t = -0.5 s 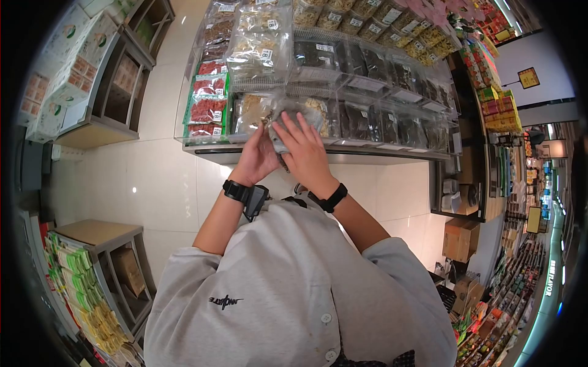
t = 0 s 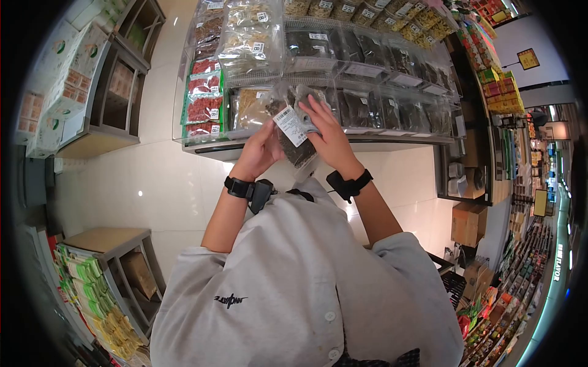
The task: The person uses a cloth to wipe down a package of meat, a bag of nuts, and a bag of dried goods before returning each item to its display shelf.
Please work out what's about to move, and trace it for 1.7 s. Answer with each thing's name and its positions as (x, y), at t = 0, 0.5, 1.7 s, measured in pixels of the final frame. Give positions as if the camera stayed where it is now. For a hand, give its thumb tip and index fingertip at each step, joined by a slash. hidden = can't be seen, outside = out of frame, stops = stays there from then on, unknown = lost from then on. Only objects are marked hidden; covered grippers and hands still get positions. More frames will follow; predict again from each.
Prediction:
clear bag of dark dried goods: (293, 133) (295, 115) (331, 35)
grey cloth: (308, 106) (334, 138) (360, 102)
left hand: (270, 122)/(288, 117) (285, 97)/(296, 91) (378, 86)/(383, 84)
right hand: (310, 135)/(300, 108) (338, 146)/(331, 128) (361, 86)/(347, 89)

